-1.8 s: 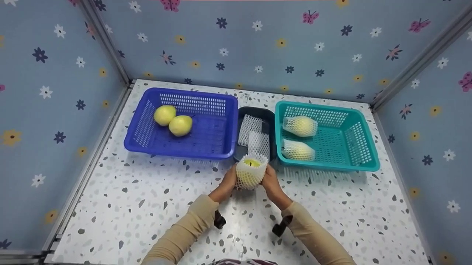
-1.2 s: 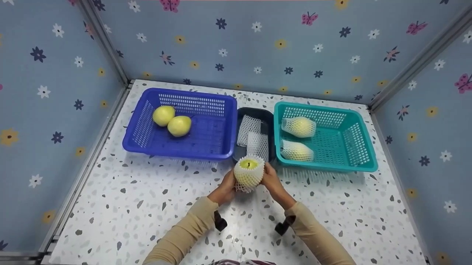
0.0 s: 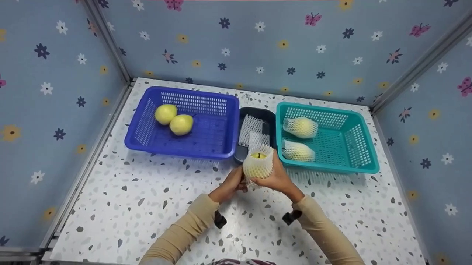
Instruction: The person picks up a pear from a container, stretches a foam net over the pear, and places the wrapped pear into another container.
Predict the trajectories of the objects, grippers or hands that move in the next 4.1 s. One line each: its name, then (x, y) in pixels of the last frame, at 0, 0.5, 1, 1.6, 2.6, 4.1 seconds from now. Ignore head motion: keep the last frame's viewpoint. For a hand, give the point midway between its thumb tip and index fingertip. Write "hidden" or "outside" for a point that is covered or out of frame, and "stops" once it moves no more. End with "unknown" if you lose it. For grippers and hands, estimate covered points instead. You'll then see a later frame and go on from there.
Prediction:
yellow pear: (258, 164) (300, 137) (326, 126) (327, 138) (325, 145) (327, 154)
white foam net: (258, 167) (299, 139) (325, 125) (325, 136) (322, 143) (325, 152)
left hand: (242, 166) (225, 141) (208, 137) stops
right hand: (253, 160) (293, 135) (320, 125) (323, 138) (319, 139) (286, 156)

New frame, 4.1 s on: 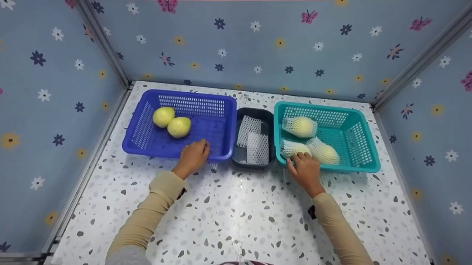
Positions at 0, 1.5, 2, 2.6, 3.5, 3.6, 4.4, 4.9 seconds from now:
yellow pear: (178, 127) (185, 124) (185, 124) (185, 126) (188, 122) (189, 123) (225, 139) (245, 155)
left hand: (204, 143) (178, 119) (177, 120) (178, 123) (184, 122) (185, 122) (221, 134) (241, 151)

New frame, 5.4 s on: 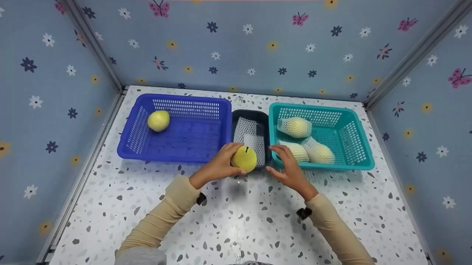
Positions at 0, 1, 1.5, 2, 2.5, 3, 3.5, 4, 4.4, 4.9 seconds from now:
yellow pear: (244, 159) (248, 172) (246, 181) stops
left hand: (240, 155) (246, 169) (244, 178) (243, 181) stops
right hand: (263, 153) (245, 170) (242, 179) (241, 181) (247, 166) (241, 135) (243, 134) (245, 133) (247, 128) (250, 122)

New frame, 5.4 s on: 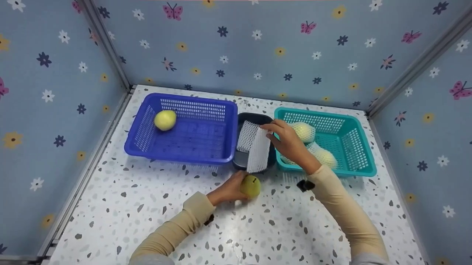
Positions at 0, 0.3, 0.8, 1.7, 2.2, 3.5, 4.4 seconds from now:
white foam net: (259, 150) (258, 156) (254, 161) (257, 162) (263, 175) (253, 186) (251, 188)
left hand: (245, 182) (240, 174) (247, 164) (246, 153) (251, 159) (239, 170) (234, 172)
right hand: (258, 128) (258, 137) (254, 154) (280, 144) (254, 160) (253, 170) (254, 172)

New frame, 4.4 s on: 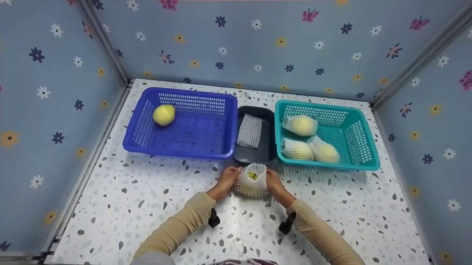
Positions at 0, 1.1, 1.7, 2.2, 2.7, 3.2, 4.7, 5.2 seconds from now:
yellow pear: (251, 182) (250, 182) (253, 176) (252, 173) (255, 173) (261, 167) (341, 128) (340, 134)
white foam net: (251, 183) (250, 185) (253, 179) (252, 177) (254, 175) (261, 169) (339, 127) (338, 132)
left hand: (234, 166) (232, 167) (236, 163) (239, 166) (239, 162) (242, 162) (210, 144) (209, 149)
right hand: (255, 167) (255, 169) (255, 162) (260, 158) (249, 169) (257, 164) (336, 128) (336, 133)

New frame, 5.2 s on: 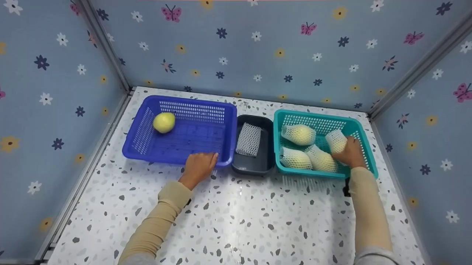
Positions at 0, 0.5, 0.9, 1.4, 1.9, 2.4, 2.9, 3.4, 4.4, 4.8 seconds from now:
yellow pear: (338, 144) (337, 145) (337, 146) (339, 151) stops
white foam net: (336, 141) (335, 143) (335, 144) (337, 148) (340, 151) stops
left hand: (208, 157) (207, 157) (206, 157) (206, 157) (206, 157) (206, 157) (206, 157) (208, 153) (166, 108) (163, 111)
right hand: (334, 143) (332, 145) (332, 145) (330, 133) (305, 139) (284, 160) stops

